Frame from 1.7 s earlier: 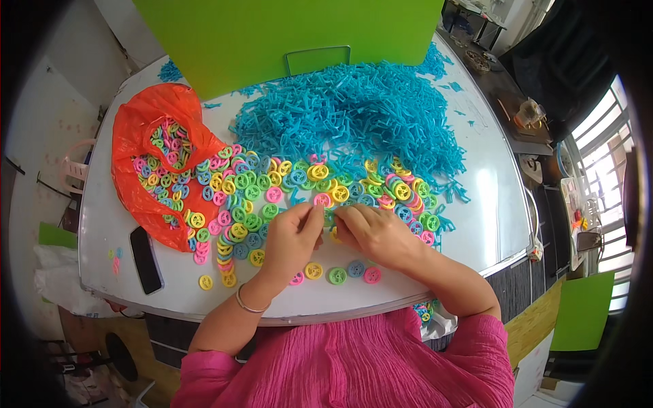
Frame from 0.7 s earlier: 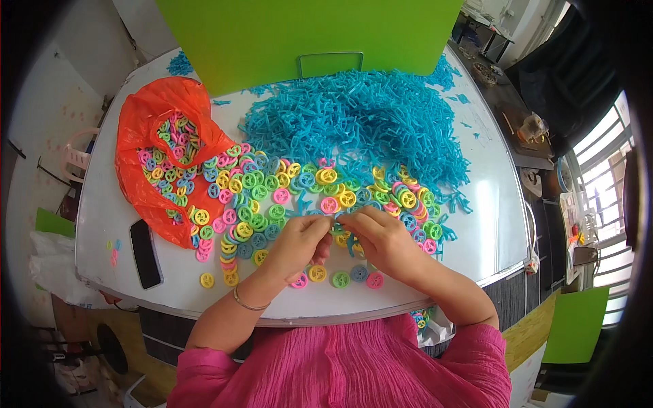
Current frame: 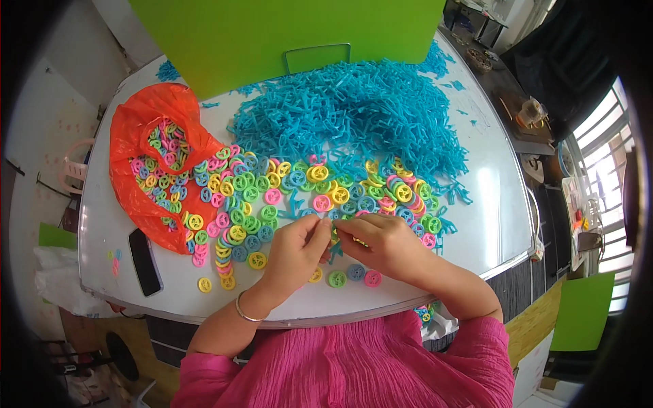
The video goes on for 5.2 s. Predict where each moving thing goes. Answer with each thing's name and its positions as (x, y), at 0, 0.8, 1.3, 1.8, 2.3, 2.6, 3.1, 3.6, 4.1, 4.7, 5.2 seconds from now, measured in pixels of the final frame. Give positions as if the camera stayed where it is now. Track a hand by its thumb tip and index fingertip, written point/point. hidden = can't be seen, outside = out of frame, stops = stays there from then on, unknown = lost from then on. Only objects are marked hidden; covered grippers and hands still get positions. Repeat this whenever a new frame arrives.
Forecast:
green plastic wheel: (334, 237) (322, 216) (333, 222) (345, 223) (357, 224) (360, 230) hidden hidden hidden hidden hidden
blue plastic toy bike frame: (337, 245) (344, 223) (346, 219) (349, 214) (353, 199) (352, 204) (349, 205) (342, 218) (343, 216) (344, 213) (337, 225)
green plastic wheel: hidden hidden hidden hidden hidden hidden (303, 194) (327, 215) stops
left hand: (330, 224)/(328, 241) (310, 215)/(315, 213) (323, 218)/(332, 226) (286, 193)/(284, 178) (295, 193)/(290, 184) (283, 198)/(278, 183) (303, 204)/(300, 190) (318, 218)/(321, 202) stops
right hand: (349, 242)/(342, 229) (344, 244)/(335, 210) (352, 247)/(330, 254) (351, 225)/(346, 209) (363, 193)/(350, 193) (360, 203)/(348, 193) (345, 215)/(344, 202) (337, 228)/(334, 208) (340, 230)/(334, 204) (340, 225)/(336, 209) (345, 231)/(338, 199)

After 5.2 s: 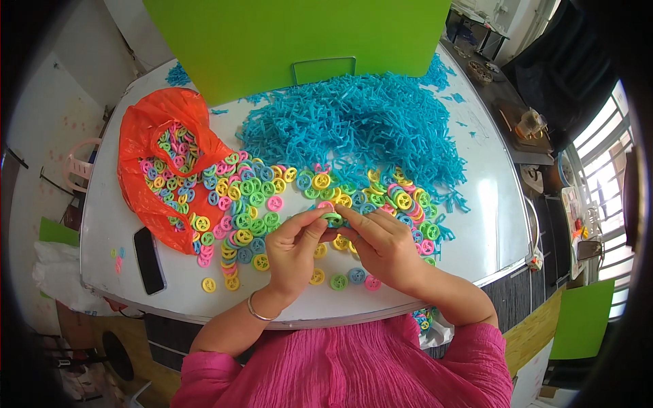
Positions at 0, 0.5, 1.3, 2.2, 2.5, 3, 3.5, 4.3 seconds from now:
yellow plastic wheel: (321, 181) (321, 181) (321, 181) (317, 189) (330, 206) (334, 216) stops
blue plastic toy bike frame: hidden hidden hidden (362, 195) (351, 210) (342, 224) (350, 218) (345, 223)
left hand: (319, 221)/(326, 209) (316, 213)/(330, 204) (305, 225)/(296, 214) (315, 196)/(319, 182) (321, 204)/(328, 195) (324, 216)/(332, 205) stops
right hand: (347, 235)/(342, 204) (349, 233)/(341, 206) (428, 321)/(414, 300) (360, 201)/(356, 195) (347, 217)/(347, 206) (342, 231)/(338, 207) (339, 231)/(336, 208) (343, 237)/(345, 191)

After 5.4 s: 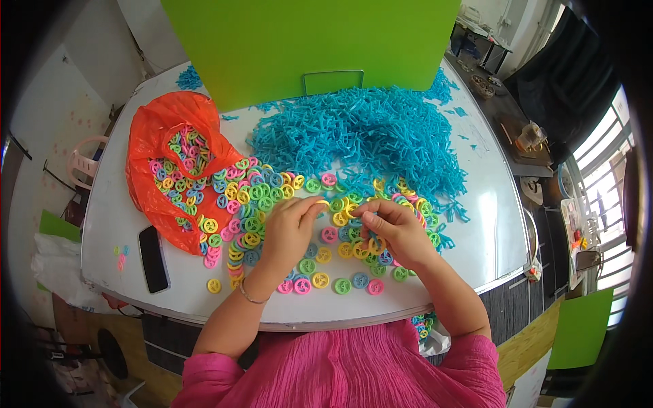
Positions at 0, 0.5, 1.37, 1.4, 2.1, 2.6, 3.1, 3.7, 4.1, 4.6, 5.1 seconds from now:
yellow plastic wheel: (375, 245) hidden hidden hidden hidden hidden hidden (365, 255) (363, 255) (379, 261) hidden
blue plastic toy bike frame: (364, 216) (348, 240) (343, 231) (343, 231) (352, 218) (360, 222) (358, 232) (349, 235) (349, 234) (373, 240) hidden
yellow plastic wheel: (322, 204) (337, 226) (338, 232) (338, 232) (340, 216) (349, 225) (347, 238) (346, 243) (344, 241) (356, 233) hidden
left hand: (322, 211)/(320, 201) (334, 222)/(342, 233) (332, 227)/(333, 247) (332, 228)/(335, 247) (324, 212)/(332, 215) (335, 228)/(343, 217) (334, 232)/(341, 227) (341, 238)/(343, 236) (336, 234)/(339, 232) (323, 211)/(333, 217) (329, 233)/(325, 220)
right hand: (365, 217)/(356, 216) (359, 236)/(351, 231) (352, 229)/(347, 224) (352, 230)/(347, 224) (358, 223)/(353, 212) (364, 226)/(358, 214) (366, 239)/(358, 230) (359, 237)/(353, 233) (360, 238)/(355, 233) (373, 224)/(366, 218) (454, 339)/(444, 323)

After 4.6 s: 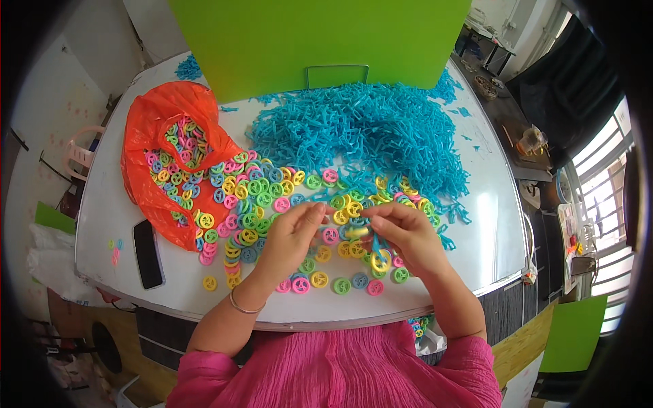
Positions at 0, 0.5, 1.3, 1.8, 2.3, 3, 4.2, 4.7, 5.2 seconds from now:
pink plastic wheel: (331, 236) (331, 236) (308, 199) (325, 206) (329, 209) (325, 208) (338, 221) (328, 208) (364, 240)
blue plastic toy bike frame: hidden hidden (349, 184) (371, 195) (360, 212) hidden (352, 228) (340, 224) (370, 217)
left hand: (324, 209)/(333, 215) (328, 232)/(324, 218) (312, 201)/(311, 197) (326, 208)/(329, 203) (326, 210)/(328, 210) (328, 212)/(329, 212) (328, 225)/(333, 216) (321, 209)/(328, 206) (323, 194)/(322, 186)
right hand: (375, 224)/(367, 217) (452, 341)/(442, 326) (355, 191)/(356, 183) (367, 199)/(365, 187) (355, 218)/(353, 205) (352, 228)/(349, 200) (350, 234)/(348, 212) (356, 237)/(351, 204) (375, 213)/(362, 213)

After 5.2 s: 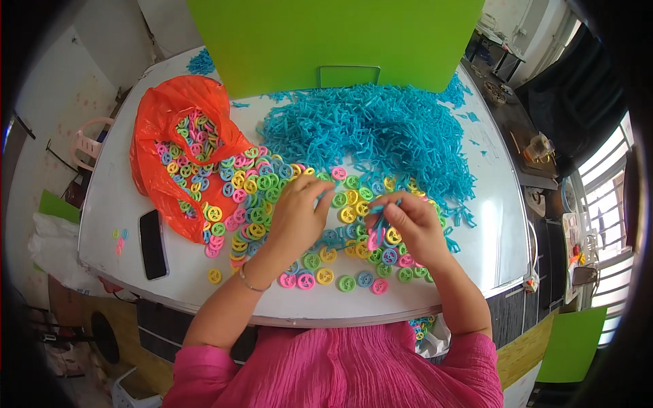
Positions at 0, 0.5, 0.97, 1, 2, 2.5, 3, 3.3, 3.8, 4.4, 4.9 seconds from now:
pink plastic wheel: (373, 239) (401, 229) hidden hidden hidden hidden (383, 251) (408, 248) hidden hidden hidden
blue plastic toy bike frame: (380, 216) (390, 208) (363, 227) (362, 228) (361, 231) (372, 227) (380, 234) (407, 221) hidden hidden hidden
pink plastic wheel: (339, 173) (343, 174) (357, 220) (357, 220) (355, 236) (354, 235) (366, 222) (393, 225) hidden hidden hidden
left hand: (334, 192)/(333, 184) (342, 182)/(336, 170) (342, 215)/(352, 213) (342, 216)/(352, 215) (347, 225)/(347, 230) (344, 226)/(346, 230) (354, 225)/(354, 230) (333, 205)/(332, 205) (336, 214)/(334, 203) (309, 205)/(306, 197) (314, 220)/(310, 206)
right hand: (385, 213)/(372, 212) (391, 194)/(380, 194) (368, 222)/(371, 216) (368, 221)/(373, 216) (365, 234)/(373, 231) (366, 226)/(372, 228) (376, 210)/(381, 219) (408, 213)/(406, 215) (449, 326)/(439, 307) (349, 236)/(332, 218) (369, 215)/(361, 205)

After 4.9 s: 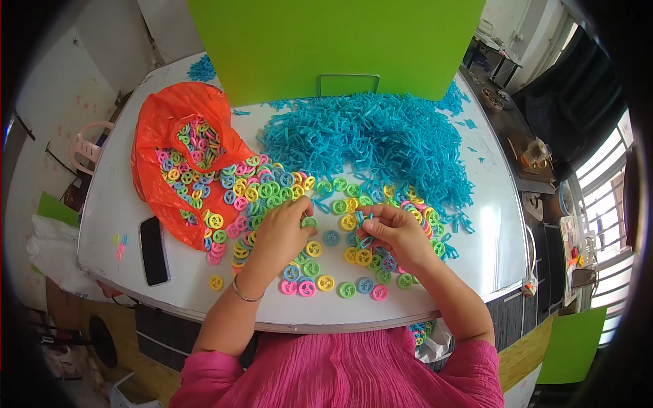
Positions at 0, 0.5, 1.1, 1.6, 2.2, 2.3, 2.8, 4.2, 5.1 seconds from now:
blue plastic toy bike frame: (362, 224) (364, 227) (359, 234) (366, 237) hidden hidden hidden (369, 242) (377, 235)
green plastic wheel: (308, 222) (351, 222) (352, 225) (355, 234) (357, 232) (354, 227) (355, 232) hidden hidden
left hand: (314, 227)/(310, 214) (343, 223)/(351, 210) (343, 228)/(353, 215) (342, 231)/(353, 220) (347, 228)/(355, 219) (346, 222)/(355, 215) (343, 220)/(353, 222) (348, 231)/(346, 240) (342, 239)/(344, 249)
right hand: (368, 222)/(360, 212) (360, 235)/(358, 225) (362, 241)/(361, 218) (363, 247)/(364, 221) (363, 245)/(363, 221) (363, 243)/(363, 217) (368, 267)/(354, 263) (368, 242)/(373, 238) (369, 239)/(378, 240)

